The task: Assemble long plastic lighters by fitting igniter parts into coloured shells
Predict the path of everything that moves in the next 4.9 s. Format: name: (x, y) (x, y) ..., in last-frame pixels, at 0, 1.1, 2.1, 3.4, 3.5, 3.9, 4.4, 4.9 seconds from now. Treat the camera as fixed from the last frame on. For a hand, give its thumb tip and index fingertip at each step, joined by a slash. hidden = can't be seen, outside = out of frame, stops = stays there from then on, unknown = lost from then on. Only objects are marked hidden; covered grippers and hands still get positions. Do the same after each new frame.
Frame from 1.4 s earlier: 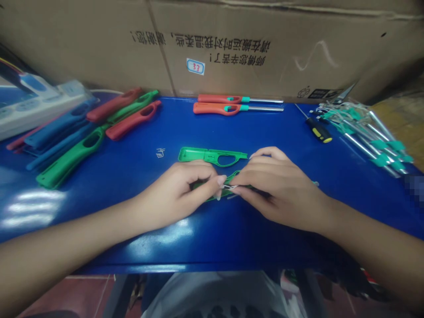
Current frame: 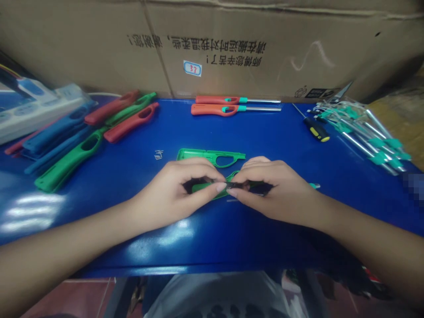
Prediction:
left hand: (225, 187)/(227, 187) (225, 189)/(229, 181) (222, 195)/(230, 178) (223, 197)/(231, 183) stops
right hand: (233, 189)/(233, 196) (234, 182)/(231, 181) (237, 181)/(236, 184) (240, 181)/(238, 186) (240, 181)/(239, 186) (242, 182)/(240, 189) (243, 182)/(242, 192) (242, 185)/(239, 190)

